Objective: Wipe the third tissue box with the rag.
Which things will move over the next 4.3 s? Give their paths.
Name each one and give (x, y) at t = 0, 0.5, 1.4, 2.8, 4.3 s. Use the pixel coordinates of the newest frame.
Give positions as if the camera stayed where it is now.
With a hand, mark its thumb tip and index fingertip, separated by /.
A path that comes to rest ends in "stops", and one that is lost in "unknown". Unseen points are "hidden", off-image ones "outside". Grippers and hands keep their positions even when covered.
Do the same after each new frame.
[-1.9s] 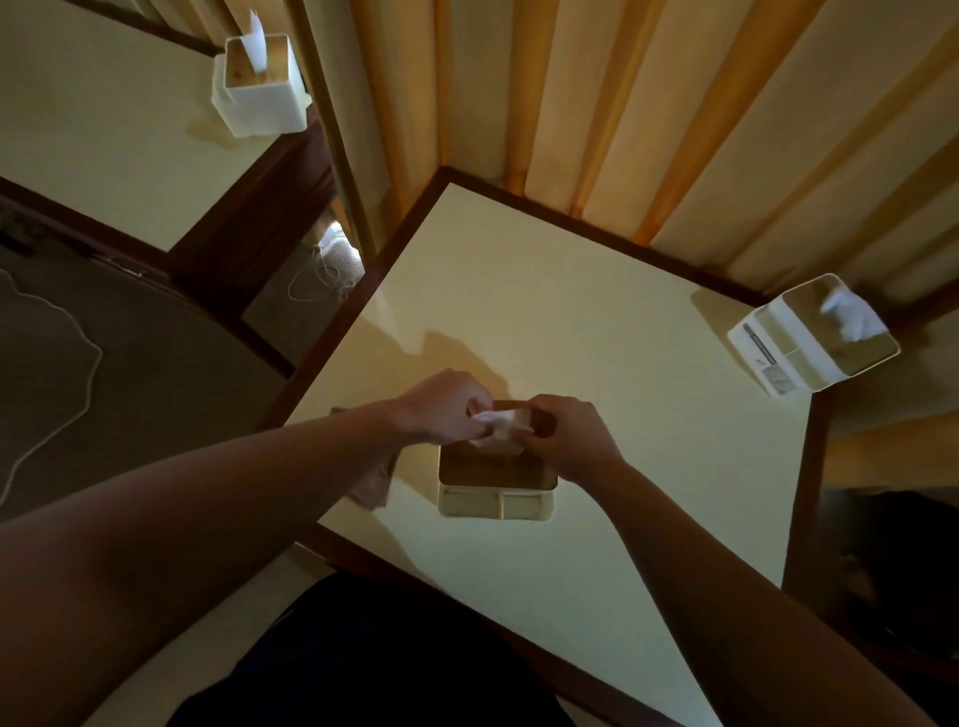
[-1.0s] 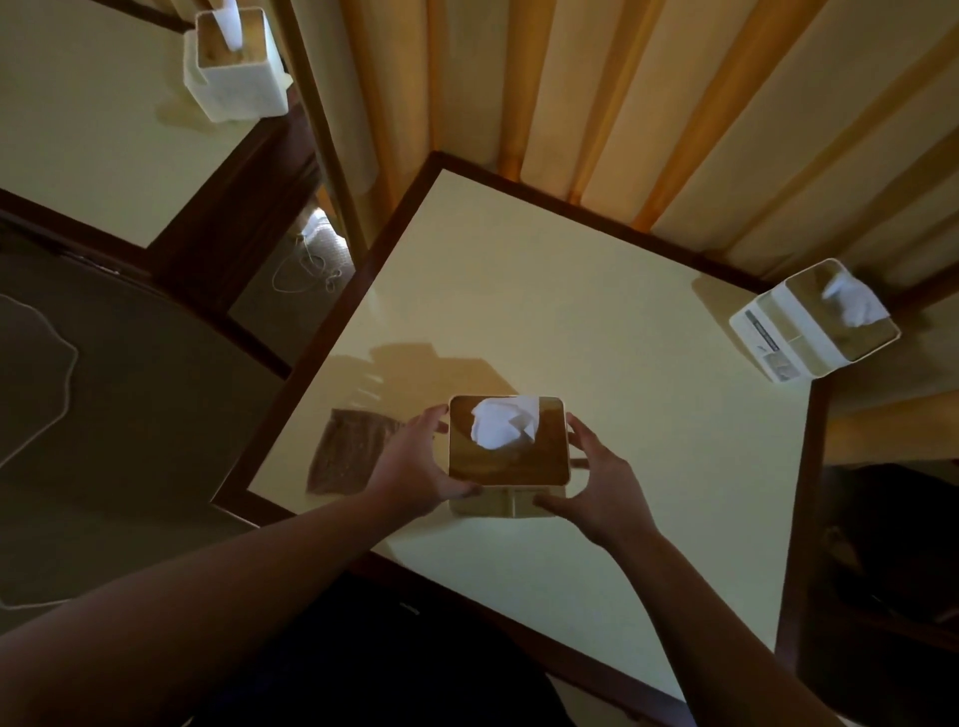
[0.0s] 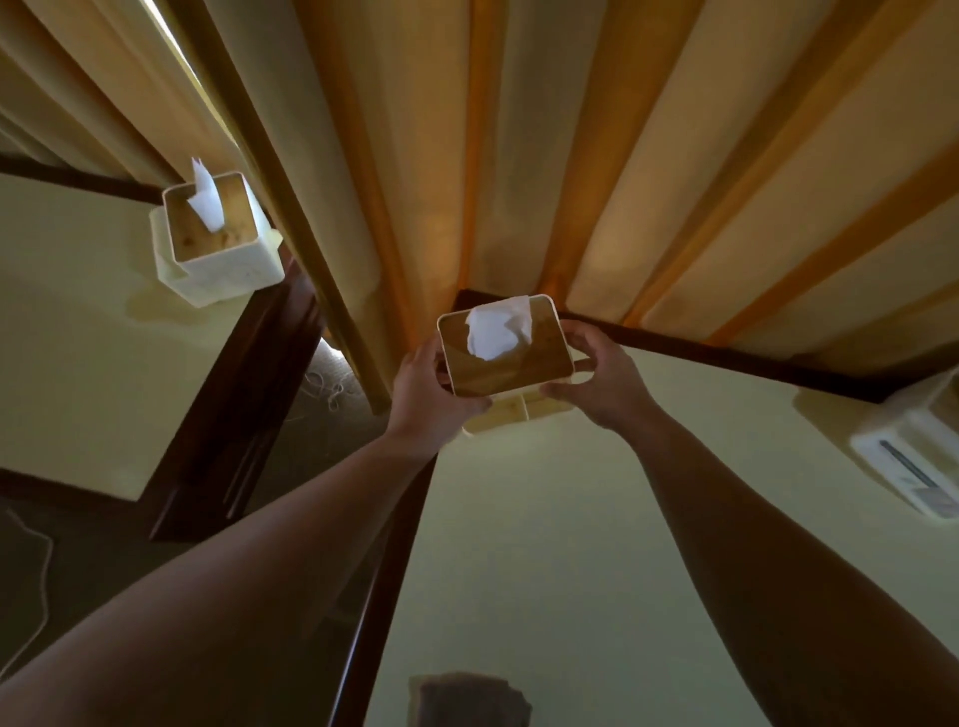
white tissue box with wooden lid: (506, 360) (507, 338) (507, 360) stops
folded brown rag: (468, 703) (468, 703) outside (490, 617) (500, 722)
left hand: (500, 406)/(459, 334) (492, 381)/(446, 326) (377, 676)/(387, 614) (403, 616)/(400, 560) (409, 619)/(404, 557)
right hand: (540, 389)/(558, 327) (536, 349)/(569, 299) outside (419, 667)/(456, 607) outside/(470, 708)

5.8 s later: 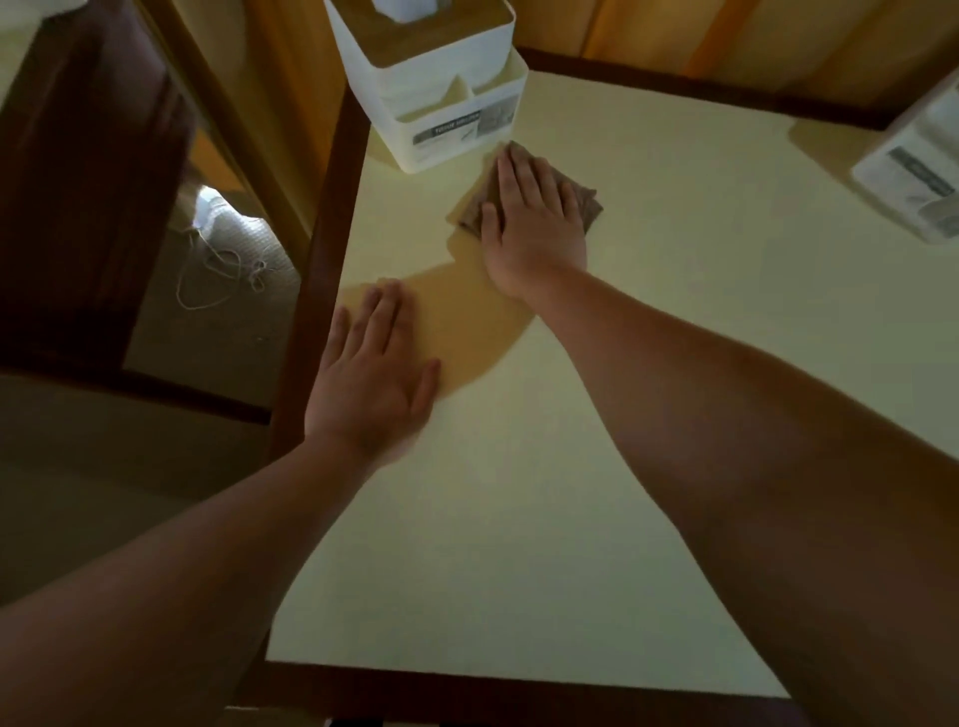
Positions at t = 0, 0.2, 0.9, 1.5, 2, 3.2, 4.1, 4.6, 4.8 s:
folded brown rag: (530, 202) (538, 190) (549, 535) (593, 483) (597, 240) (627, 269) (647, 536) (645, 271) (640, 183)
left hand: (434, 359)/(400, 292) (435, 359)/(401, 292) (430, 365)/(399, 296) (430, 366)/(400, 297) (432, 360)/(401, 293) (526, 335)/(483, 266) stops
right hand: (491, 202)/(514, 153) (501, 191)/(527, 144) (505, 562)/(526, 485) (553, 496)/(583, 429) (560, 243)/(585, 190) (589, 276)/(613, 224) (603, 562)/(606, 487) (606, 272)/(628, 224) (604, 180)/(625, 136)

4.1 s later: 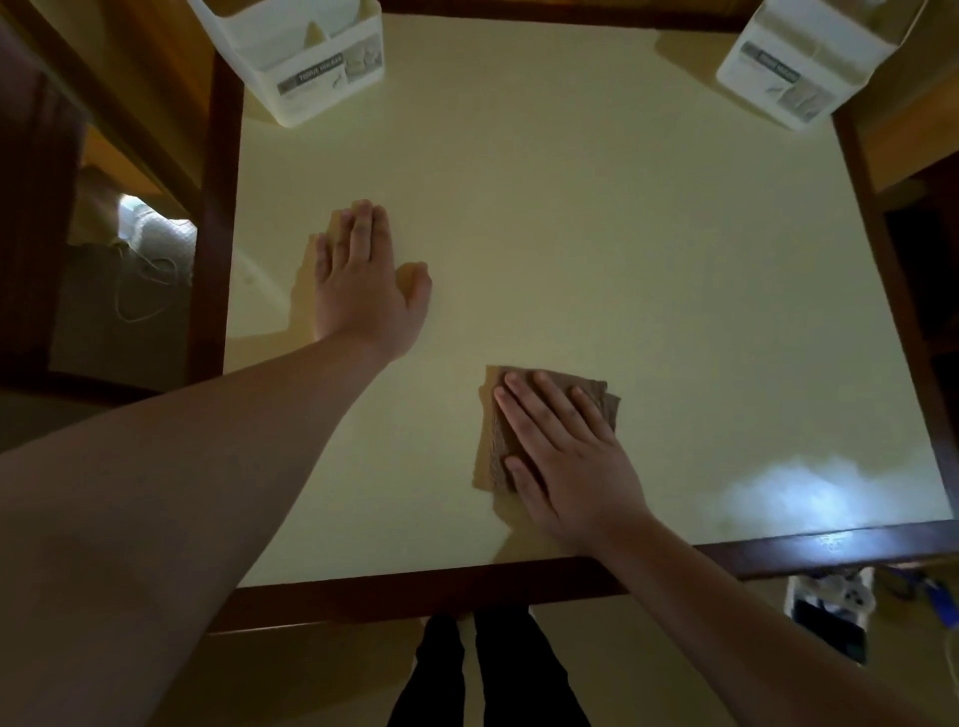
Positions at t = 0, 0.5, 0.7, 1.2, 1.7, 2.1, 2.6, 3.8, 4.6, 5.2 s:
folded brown rag: (551, 426) (526, 189) (513, 107) (531, 44) (556, 205) (587, 375) (623, 412) (592, 41) (631, 274) (682, 453)
left hand: (416, 267)/(369, 209) (419, 264)/(371, 207) (420, 263)/(371, 205) (416, 263)/(371, 206) (418, 263)/(370, 205) (419, 262)/(371, 209) (528, 294)/(490, 234) (537, 257)/(500, 207) (541, 254)/(498, 201) (538, 262)/(496, 209)
right hand: (515, 456)/(511, 390) (487, 193)/(505, 147) (475, 107)/(492, 64) (490, 43)/(511, 4) (516, 219)/(532, 167) (539, 400)/(559, 333) (575, 438)/(590, 368) (555, 33)/outside (592, 288)/(613, 235) (636, 473)/(657, 404)

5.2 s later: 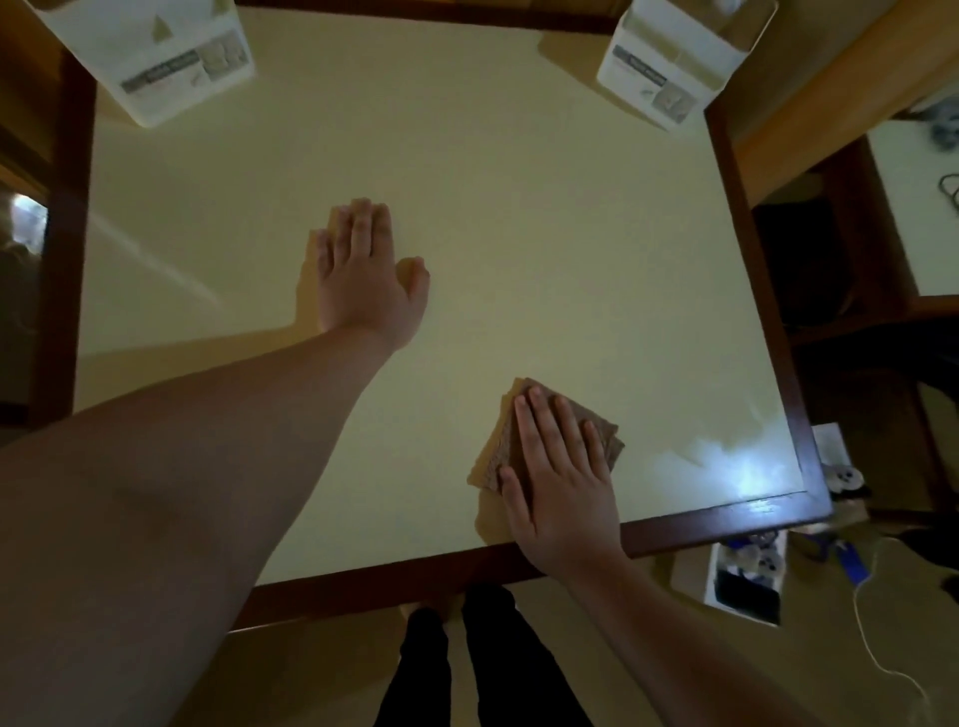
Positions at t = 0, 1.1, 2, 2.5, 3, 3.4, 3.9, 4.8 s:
folded brown rag: (551, 445) (499, 82) (536, 202) (590, 391) (625, 415) (598, 233) (577, 105) (635, 375)
left hand: (414, 263)/(371, 211) (416, 259)/(375, 207) (422, 258)/(375, 207) (503, 283)/(475, 228) (524, 275)/(488, 219) stops
right hand: (509, 467)/(530, 399) (461, 81)/(480, 38) (500, 208)/(520, 160) (547, 410)/(565, 348) (581, 436)/(598, 374) (560, 241)/(581, 193) (545, 107)/(556, 61) (594, 392)/(613, 331)

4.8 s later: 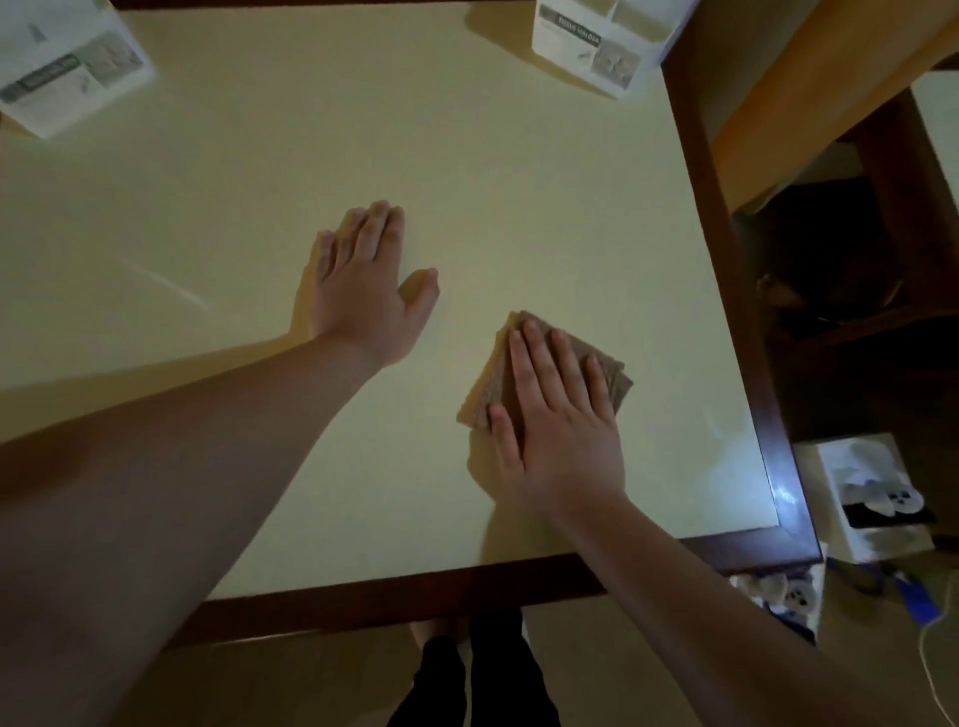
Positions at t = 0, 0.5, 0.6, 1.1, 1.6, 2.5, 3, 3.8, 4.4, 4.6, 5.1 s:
folded brown rag: (551, 384) (586, 490) (588, 471) (590, 239) (605, 131) (695, 466) (678, 231) (718, 416) (720, 471) (719, 480) (695, 448)
left hand: (429, 270)/(388, 209) (427, 274)/(387, 213) (427, 272)/(389, 212) (456, 254)/(415, 198) (567, 299)/(513, 236) (563, 300)/(510, 237) (560, 301)/(509, 236) (563, 302)/(510, 240) (673, 421)/(655, 389) (668, 459)/(673, 433) (655, 465)/(663, 482)
right hand: (501, 405)/(527, 333) (537, 520)/(556, 443) (540, 498)/(559, 421) (543, 250)/(564, 190) (564, 133)/(588, 83) (653, 502)/(661, 422) (638, 244)/(661, 188) (664, 447)/(667, 368) (769, 429)/(761, 394) (749, 447)/(747, 425) (733, 436)/(714, 420)

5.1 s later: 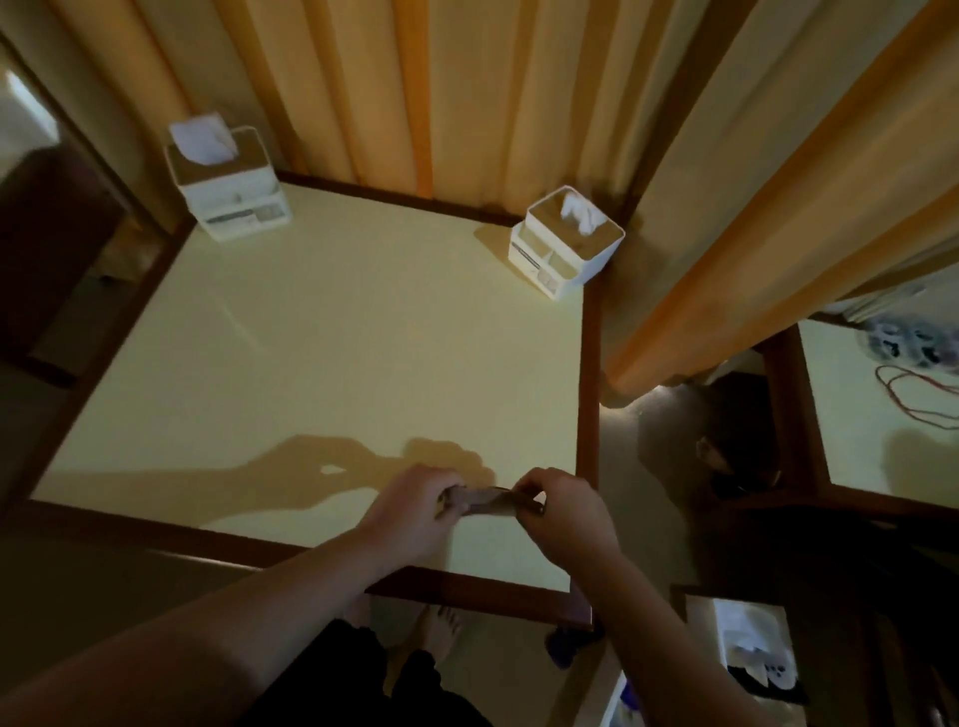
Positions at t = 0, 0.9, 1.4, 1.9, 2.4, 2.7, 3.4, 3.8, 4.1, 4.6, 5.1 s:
folded brown rag: (490, 501) outside outside outside outside outside outside outside outside outside outside
left hand: (462, 501)/(461, 510) outside outside outside outside outside outside outside outside outside outside
right hand: (518, 502)/(512, 492) outside outside outside outside outside outside outside outside outside outside

